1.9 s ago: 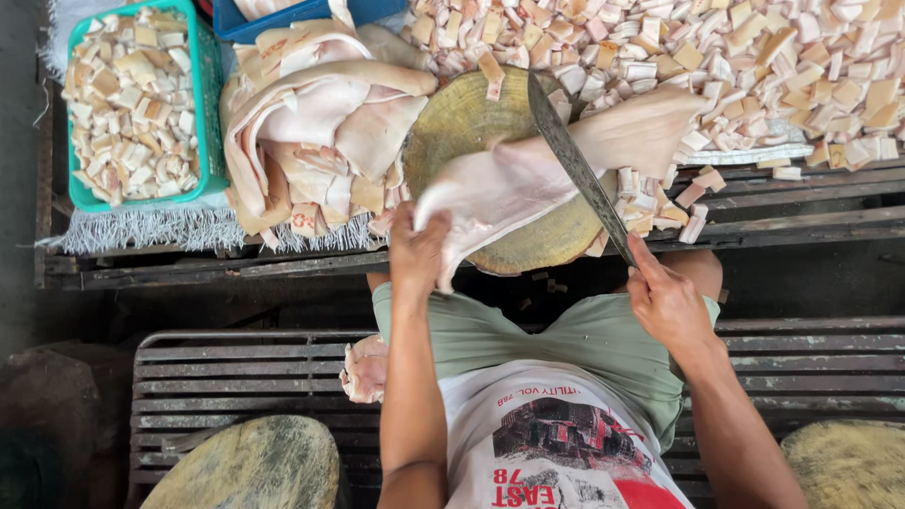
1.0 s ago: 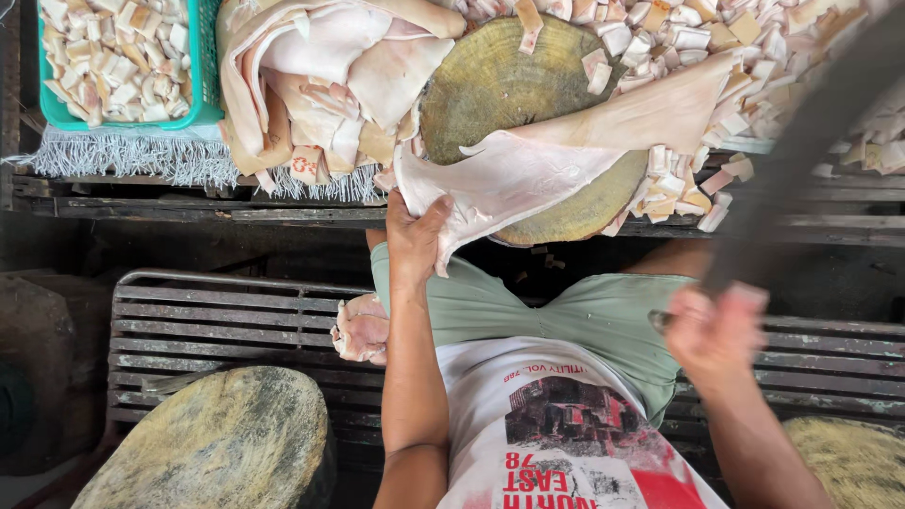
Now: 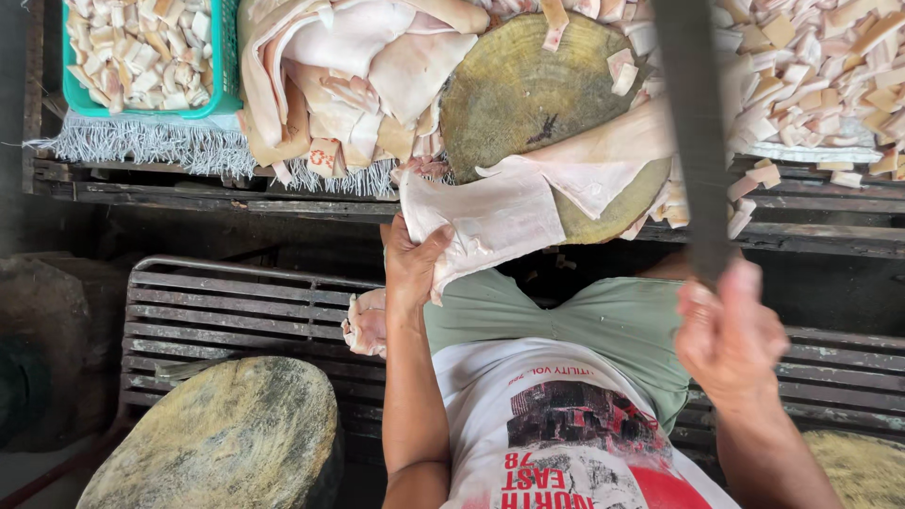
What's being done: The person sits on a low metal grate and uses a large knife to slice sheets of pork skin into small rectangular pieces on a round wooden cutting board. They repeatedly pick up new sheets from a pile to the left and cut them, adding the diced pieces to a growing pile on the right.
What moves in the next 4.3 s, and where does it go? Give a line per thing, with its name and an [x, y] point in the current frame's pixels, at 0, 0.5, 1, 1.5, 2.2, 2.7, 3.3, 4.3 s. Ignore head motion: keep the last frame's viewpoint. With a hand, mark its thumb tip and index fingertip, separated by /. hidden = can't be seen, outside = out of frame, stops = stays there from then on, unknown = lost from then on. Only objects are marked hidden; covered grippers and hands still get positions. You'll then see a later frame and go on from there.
large knife: [700, 148] [574, 205] [711, 148] [683, 162] [695, 169] [697, 175] [663, 173] [704, 183]
long pork skin sheet: [559, 173] [640, 154] [640, 154] [638, 144] [585, 156] [580, 155] [583, 151] [635, 101]
squarish pork skin offcut: hidden [454, 231] [410, 89] [439, 70] stops
left hand: [449, 230]/[431, 208] [436, 227]/[420, 196] [406, 88]/[377, 56] [604, 165]/[569, 110] [540, 136]/[508, 133] [598, 95]/[580, 70] [524, 185]/[505, 173] [639, 125]/[639, 111]
right hand: [685, 295]/[719, 271] [625, 296]/[624, 252] [701, 270]/[741, 230] [678, 269]/[706, 230] [697, 282]/[718, 238] [697, 283]/[720, 244] [685, 280]/[701, 239] [707, 294]/[731, 250]

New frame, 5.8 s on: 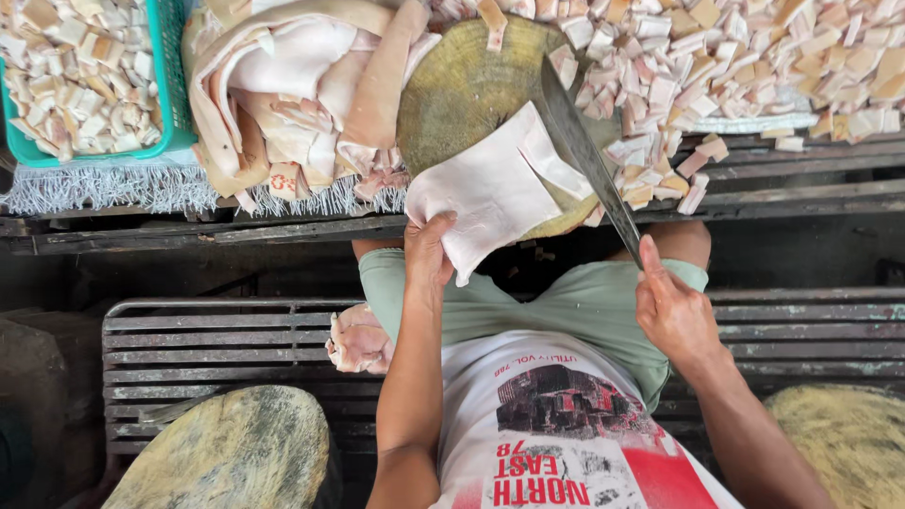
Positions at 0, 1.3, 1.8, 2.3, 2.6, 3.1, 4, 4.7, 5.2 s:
large knife: [594, 170] [616, 130] [596, 154] [602, 146] [555, 177] [560, 185] [540, 175] [596, 140] [650, 124]
long pork skin sheet: [488, 191] [490, 200] [489, 196] [510, 178] [502, 184] [498, 187] [470, 208] [521, 173] [516, 172]
left hand: [452, 218]/[447, 194] [454, 229]/[449, 206] [475, 204]/[470, 168] [485, 195]/[473, 172] [480, 198]/[469, 176] [476, 199]/[464, 171] [456, 215]/[446, 186] [504, 185]/[475, 149] [491, 196]/[465, 162]
right hand: [645, 289]/[651, 241] [647, 269]/[666, 229] [638, 267]/[643, 222] [635, 266]/[647, 220] [611, 282]/[608, 235] [620, 293]/[613, 245] [609, 280]/[600, 235] [633, 261]/[645, 214] [670, 280]/[692, 245]

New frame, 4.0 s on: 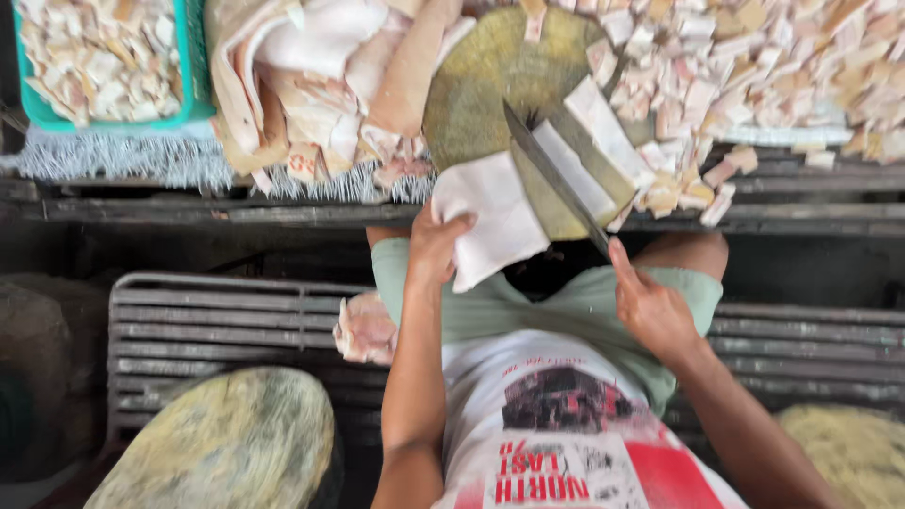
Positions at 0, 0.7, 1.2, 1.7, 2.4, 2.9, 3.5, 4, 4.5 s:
large knife: [560, 187] [619, 156] [677, 145] [600, 195] [751, 141] [608, 170] [609, 165] [608, 162] [556, 199]
long pork skin sheet: [489, 215] [542, 184] [537, 183] [522, 198] [521, 207] [495, 187] [529, 179] [530, 176] [519, 198]
left hand: [475, 221]/[467, 192] [525, 195]/[498, 158] [511, 205]/[487, 170] [507, 206]/[494, 175] [509, 218]/[494, 188] [495, 198]/[489, 166] [502, 181]/[493, 166] [510, 177]/[500, 158] [508, 221]/[470, 173]
right hand: [623, 295]/[616, 249] [648, 278]/[663, 232] [687, 298]/[712, 265] [645, 301]/[650, 258] [658, 277]/[698, 247] [645, 286]/[652, 240] [646, 266]/[651, 222] [642, 263]/[650, 220] [613, 302]/[610, 259]

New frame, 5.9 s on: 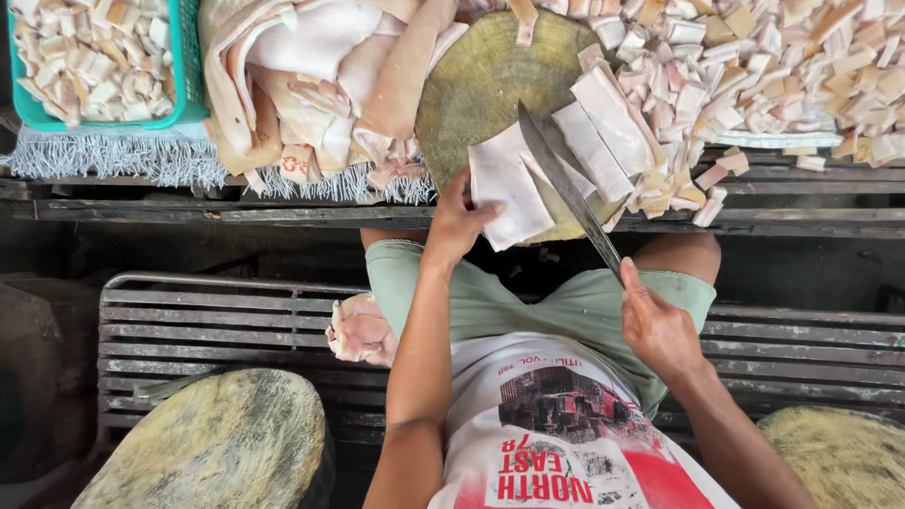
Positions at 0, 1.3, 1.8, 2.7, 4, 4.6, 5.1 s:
large knife: [570, 195] [617, 146] [585, 160] [597, 131] [702, 129] [631, 174] [650, 164]
long pork skin sheet: [509, 187] [511, 201] [503, 199] [537, 167] [533, 194] [523, 182] [537, 189]
left hand: [500, 211]/[482, 174] [504, 218]/[489, 186] [492, 220]/[485, 183] [522, 191]/[493, 172] [504, 190]/[511, 173] [517, 163]/[508, 140] [555, 190]/[597, 116]
right hand: [626, 308]/[628, 263] [645, 287]/[671, 250] [632, 269]/[633, 225] [643, 268]/[665, 230] [672, 269]/[714, 241] [661, 284]/[674, 240] [651, 254]/[673, 212]

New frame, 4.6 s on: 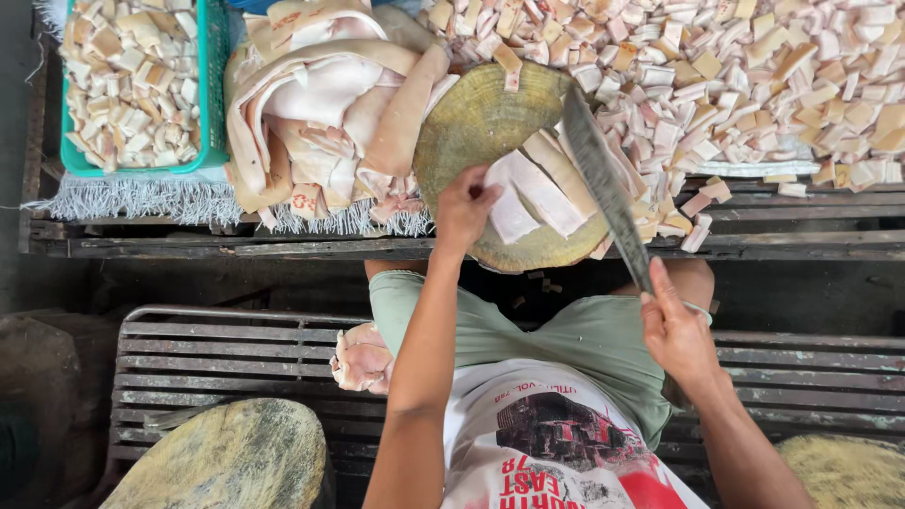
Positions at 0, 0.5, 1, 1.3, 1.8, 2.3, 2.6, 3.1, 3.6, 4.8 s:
large knife: [611, 195] [629, 184] [675, 183] [659, 191] [637, 181] [599, 189] [609, 194] [644, 181] [599, 186] [659, 168]
bunch of pork skin strips: [568, 170] [568, 170] [613, 154] [594, 180] [499, 126] [474, 116] stops
single pork skin strip: [544, 194] [544, 194] [544, 194] [544, 194] [544, 194] [511, 197] [515, 209] [575, 200] [550, 209] [546, 217]
left hand: [501, 189]/[492, 168] [540, 213]/[575, 142] [533, 200]/[621, 143] [547, 183]/[594, 163] [470, 135]/[483, 95] [497, 197]/[467, 152] [508, 191]/[487, 172] [557, 200]/[543, 180] [514, 219]/[507, 201] [517, 226]/[516, 213]
right hand: [648, 301]/[656, 256] [636, 271]/[655, 230] [657, 275]/[687, 240] [647, 278]/[675, 240] [631, 270]/[657, 228] [609, 278]/[626, 233] [615, 281]/[632, 236] [639, 280]/[663, 235] [626, 287]/[636, 241] [647, 301]/[672, 266]

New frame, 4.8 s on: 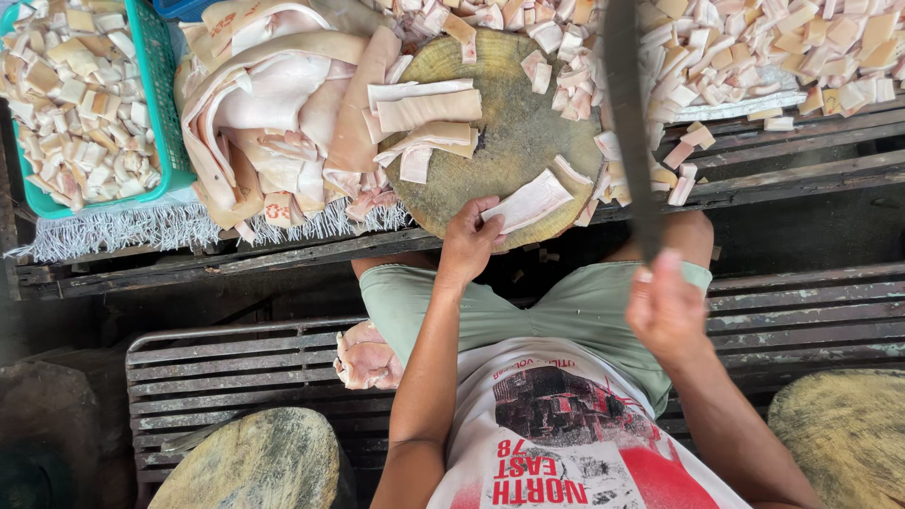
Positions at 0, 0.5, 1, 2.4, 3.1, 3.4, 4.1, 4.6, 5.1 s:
large knife: [632, 141] [628, 130] [604, 150] [550, 185] [559, 188] [620, 146] [531, 210] [539, 224] outside
single pork skin strip: [527, 204] [558, 180] [564, 173] [529, 199] [526, 206] [526, 206] [517, 213] [538, 200] hidden
left hand: [500, 217]/[498, 203] [535, 217]/[501, 179] [556, 184]/[543, 164] [504, 209]/[504, 197] [507, 208]/[505, 198] [508, 209]/[504, 200] [495, 217]/[492, 209] [443, 195]/[436, 188] [574, 72]/[571, 24]
right hand: [637, 279]/[655, 243] [660, 261]/[678, 216] [638, 265]/[647, 218] [617, 297]/[610, 245] [621, 294]/[616, 247] [636, 290]/[648, 255] [606, 306]/[596, 261] [640, 297]/[616, 257] [724, 83]/[725, 36]

